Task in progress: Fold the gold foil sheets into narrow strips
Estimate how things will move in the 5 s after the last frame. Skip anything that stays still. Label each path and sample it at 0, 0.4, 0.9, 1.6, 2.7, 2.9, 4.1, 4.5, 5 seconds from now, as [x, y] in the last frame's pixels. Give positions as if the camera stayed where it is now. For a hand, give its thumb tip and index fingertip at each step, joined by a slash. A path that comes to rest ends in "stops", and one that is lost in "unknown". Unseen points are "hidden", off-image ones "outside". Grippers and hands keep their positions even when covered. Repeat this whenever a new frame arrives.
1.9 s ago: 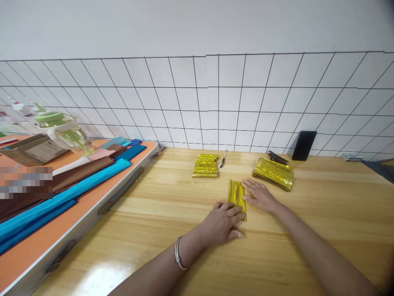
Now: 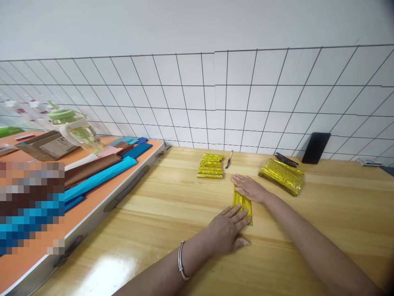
left hand: [249, 246]/[251, 219] [247, 245]/[249, 214] [240, 245]/[239, 213] [259, 257]/[258, 223] [236, 219]/[242, 217] [238, 219]/[247, 216] [242, 219]/[248, 218] stops

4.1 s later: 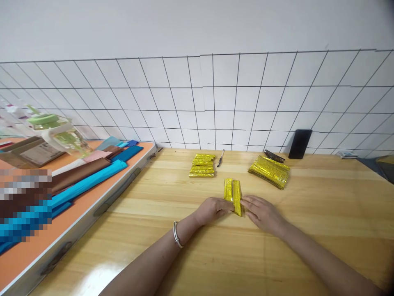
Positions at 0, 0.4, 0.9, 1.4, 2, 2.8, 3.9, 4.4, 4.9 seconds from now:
left hand: [231, 212]/[236, 211] [231, 212]/[235, 211] [230, 213]/[236, 212] [230, 214]/[232, 216] [225, 214]/[229, 214] [226, 214]/[229, 215] [228, 212]/[230, 214] [228, 211]/[229, 212] [226, 210]/[226, 212]
right hand: [250, 211]/[241, 202] [246, 214]/[241, 212] [247, 214]/[239, 213] [245, 214]/[240, 214] [245, 215]/[239, 215] [245, 214]/[239, 214] [244, 213]/[240, 213] stops

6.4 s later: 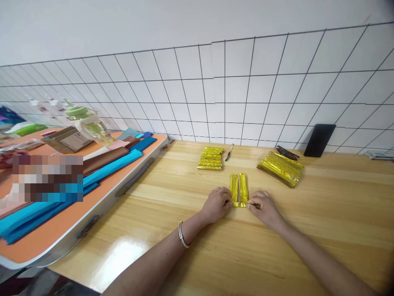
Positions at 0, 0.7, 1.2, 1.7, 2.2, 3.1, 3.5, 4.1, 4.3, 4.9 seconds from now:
left hand: [231, 203]/[231, 205] [230, 203]/[229, 205] [229, 202]/[227, 204] [230, 202]/[234, 204] [234, 209]/[239, 210] [237, 219]/[244, 210] [234, 218]/[242, 211] [236, 218]/[242, 213] [235, 219]/[241, 213] [231, 223]/[239, 211]
right hand: [249, 204]/[249, 208] [250, 204]/[250, 207] [249, 203]/[251, 207] [249, 205]/[250, 205] [250, 205]/[250, 205] [250, 205]/[250, 206] [249, 205]/[251, 206] [254, 202]/[252, 202] [257, 201]/[252, 200] [245, 230]/[240, 208]

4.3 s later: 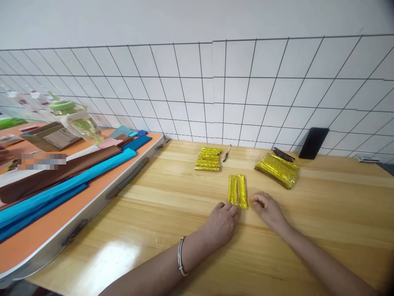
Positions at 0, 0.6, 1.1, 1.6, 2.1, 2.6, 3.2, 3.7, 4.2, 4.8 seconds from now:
folded gold foil sheet: [238, 192] [238, 191] [238, 191] [237, 190] [237, 189] [238, 190] [238, 191] [238, 190] [238, 191] [249, 203]
left hand: [234, 222]/[240, 215] [230, 226]/[238, 213] [231, 225]/[236, 211] [230, 223]/[232, 213] [237, 228]/[236, 210] [233, 225]/[233, 210] [231, 224]/[234, 209] [226, 212]/[231, 209] [228, 214]/[232, 207] [233, 216]/[232, 202]
right hand: [256, 202]/[251, 202] [244, 232]/[238, 210] [242, 226]/[237, 207] [246, 226]/[241, 208] [247, 224]/[242, 208] [252, 220]/[246, 209] [252, 220]/[246, 209] [253, 219]/[248, 209] [248, 222]/[246, 210] [240, 240]/[234, 223]

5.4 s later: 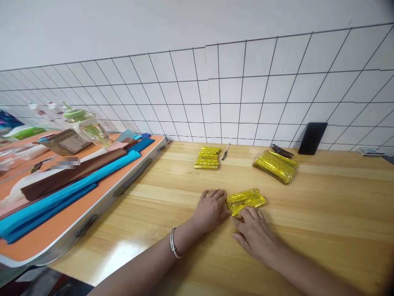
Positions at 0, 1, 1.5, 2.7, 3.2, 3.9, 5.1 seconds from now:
folded gold foil sheet: [246, 201] [243, 194] [238, 201] [235, 199] stops
left hand: [231, 212]/[229, 198] [226, 188]/[231, 180] [230, 188]/[236, 186] [222, 193]/[229, 189] [223, 192]/[223, 193] [225, 187]/[223, 188] [221, 189]/[224, 187]
right hand: [236, 233]/[232, 220] [264, 199]/[259, 192] [254, 216]/[248, 214] unknown

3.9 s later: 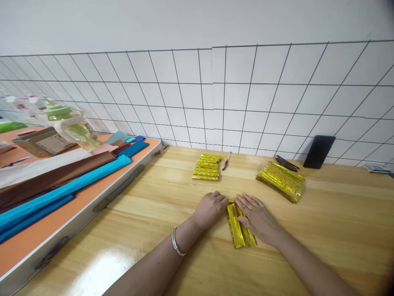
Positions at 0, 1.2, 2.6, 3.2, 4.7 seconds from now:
left hand: [227, 206]/[225, 207] [222, 208]/[225, 206] [230, 223]/[238, 208] [237, 275]/[241, 236] [232, 255]/[238, 247]
right hand: [241, 218]/[236, 200] [240, 218]/[236, 202] [245, 217]/[238, 202] [246, 220]/[239, 204] [254, 245]/[247, 239]

